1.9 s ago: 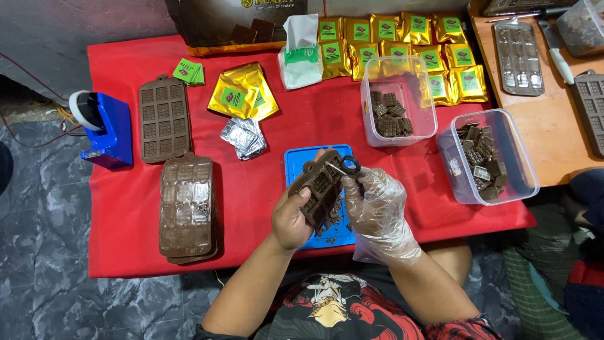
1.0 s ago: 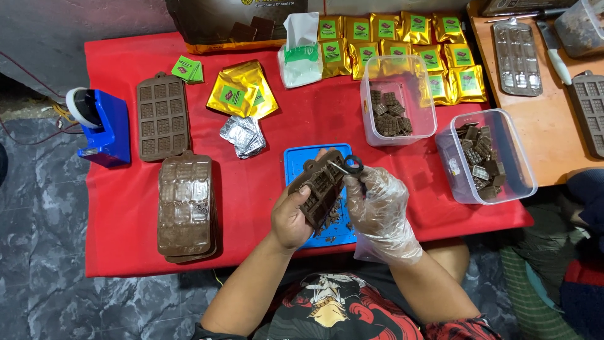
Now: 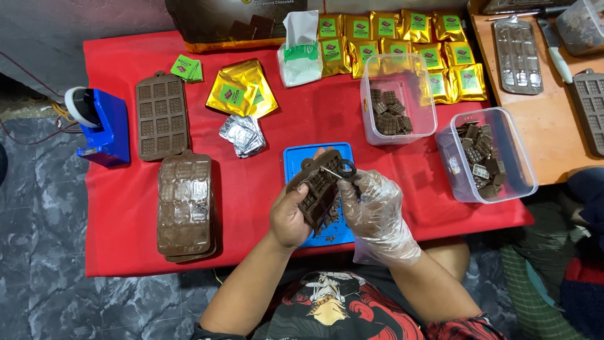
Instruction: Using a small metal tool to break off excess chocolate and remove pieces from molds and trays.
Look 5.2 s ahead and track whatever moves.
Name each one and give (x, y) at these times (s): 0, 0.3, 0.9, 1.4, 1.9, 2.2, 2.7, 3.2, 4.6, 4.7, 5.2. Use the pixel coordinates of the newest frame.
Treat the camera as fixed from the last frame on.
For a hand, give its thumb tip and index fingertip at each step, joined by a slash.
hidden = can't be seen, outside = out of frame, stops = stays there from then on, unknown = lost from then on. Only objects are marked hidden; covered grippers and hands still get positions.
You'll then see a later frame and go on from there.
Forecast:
small black-handled scissors: (343, 177) (342, 175) (343, 176) (344, 177) (351, 172) (360, 169) (353, 173) (346, 176) (341, 182) stops
right hand: (343, 176)/(348, 179) (343, 176)/(347, 179) (345, 176)/(350, 179) (342, 179)/(350, 180) (351, 172)/(356, 176) (356, 171)/(364, 174) (353, 174)/(359, 180) (348, 177)/(350, 180) (342, 182)/(346, 182) (338, 186)/(339, 186) (339, 184)/(343, 187)

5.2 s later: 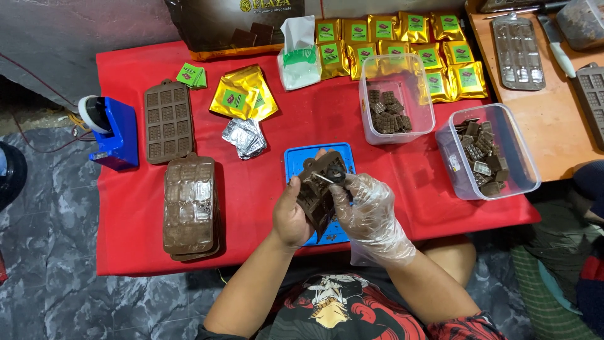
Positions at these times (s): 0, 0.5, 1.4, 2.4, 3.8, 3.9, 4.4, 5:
small black-handled scissors: (336, 182) (338, 179) (332, 183) (329, 181) (324, 183) (324, 182) (317, 190) (318, 191)
left hand: (299, 181)/(327, 154) (300, 180)/(326, 154) (299, 179)/(324, 155) (285, 172)/(323, 151) (286, 173)/(322, 153) (291, 177)/(313, 156) (288, 169)/(327, 150) (287, 170)/(327, 151)
right hand: (336, 182)/(339, 185) (340, 179)/(342, 181) (333, 183)/(336, 183) (332, 184)/(336, 182) (328, 186)/(330, 181) (328, 186)/(331, 180) (319, 191)/(322, 186) (324, 192)/(324, 190)

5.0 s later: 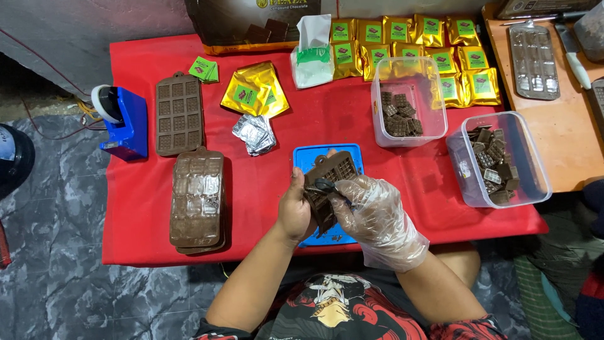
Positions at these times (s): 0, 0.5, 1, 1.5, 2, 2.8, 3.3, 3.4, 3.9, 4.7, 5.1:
brown silicone chocolate mold: (327, 190) (327, 187) (328, 188) (314, 189) (308, 189) (308, 188) (308, 187) (309, 187) (318, 180) (332, 169) (336, 178)
small black-handled scissors: (327, 190) (340, 180) (330, 187) (375, 172) (378, 182) (367, 178) (375, 178) (378, 178) (360, 177) (345, 165) (346, 165)
left hand: (298, 167)/(338, 151) (295, 167)/(336, 150) (304, 172)/(330, 157) (267, 170)/(304, 146) (268, 175)/(284, 154) (291, 190)/(290, 166) (289, 187)/(293, 165) (288, 186)/(293, 165) (285, 175)/(313, 160) (302, 150)/(339, 145) (307, 152)/(343, 147)
right hand: (334, 191)/(334, 189) (341, 181)/(350, 177) (331, 190)/(338, 186) (367, 183)/(369, 183) (380, 190)/(383, 190) (385, 169)/(382, 176) (391, 169)/(391, 176) (395, 171)/(394, 177) (360, 174)/(360, 169) (363, 157)/(355, 159) (360, 159)/(355, 158)

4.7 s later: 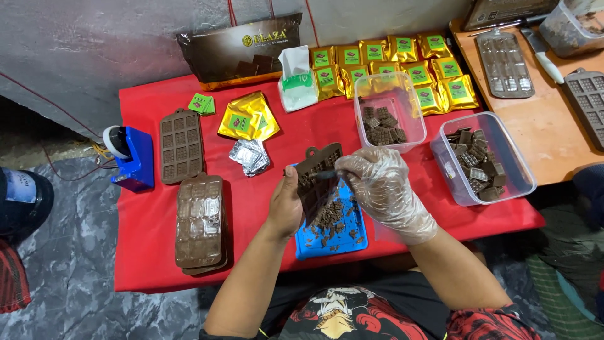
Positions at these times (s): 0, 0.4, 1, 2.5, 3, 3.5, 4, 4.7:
small black-handled scissors: (327, 175) (330, 175) (333, 177) (328, 178) (326, 178) (340, 169) (336, 175) (336, 173)
left hand: (289, 165)/(324, 158) (293, 166)/(327, 160) (293, 166)/(324, 158) (290, 162)/(315, 153) (291, 164)/(313, 157) (287, 164)/(308, 156) (282, 161)/(301, 154) (284, 160)/(300, 153)

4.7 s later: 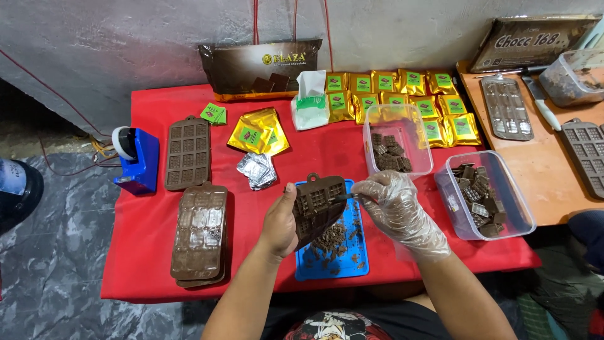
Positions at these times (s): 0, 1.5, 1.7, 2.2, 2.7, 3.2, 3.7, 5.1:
small black-handled scissors: (344, 196) (360, 188) (361, 189) (361, 196) (366, 195) (357, 191) (356, 194) (361, 200)
left hand: (297, 179)/(311, 174) (295, 185)/(317, 188) (296, 185)/(321, 187) (294, 187)/(320, 185) (292, 185)/(316, 184) (290, 178)/(329, 175) (304, 212)/(320, 200) (306, 208)/(311, 212)
right hand: (358, 191)/(353, 191) (361, 185)/(361, 181) (363, 186)/(363, 180) (360, 196)/(363, 189) (364, 194)/(364, 189) (351, 203)/(351, 198) (351, 203)/(350, 198) (364, 199)/(366, 192)

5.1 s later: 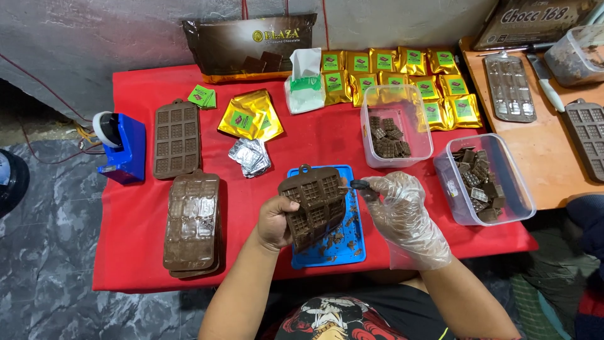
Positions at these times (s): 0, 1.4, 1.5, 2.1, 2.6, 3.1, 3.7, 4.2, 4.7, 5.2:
small black-handled scissors: (358, 187) (356, 190) (351, 192) (354, 190) (352, 191) (348, 196) (347, 196) (347, 199) (341, 203) (339, 205)
left hand: (300, 198)/(306, 201) (298, 201)/(323, 170) (300, 201)/(326, 169) (299, 202)/(325, 173) (300, 200)/(326, 171) (301, 201)/(318, 187) (308, 200)/(326, 180) (305, 203)/(308, 205) (305, 190)/(324, 187) (300, 184)/(324, 178)
right hand: (361, 185)/(363, 179) (360, 191)/(360, 188) (355, 194)/(357, 191) (358, 192)/(358, 191) (358, 195)/(357, 190) (354, 199)/(353, 196) (353, 198)/(353, 198) (350, 202)/(352, 201) (345, 204)/(347, 204) (342, 207)/(343, 205)

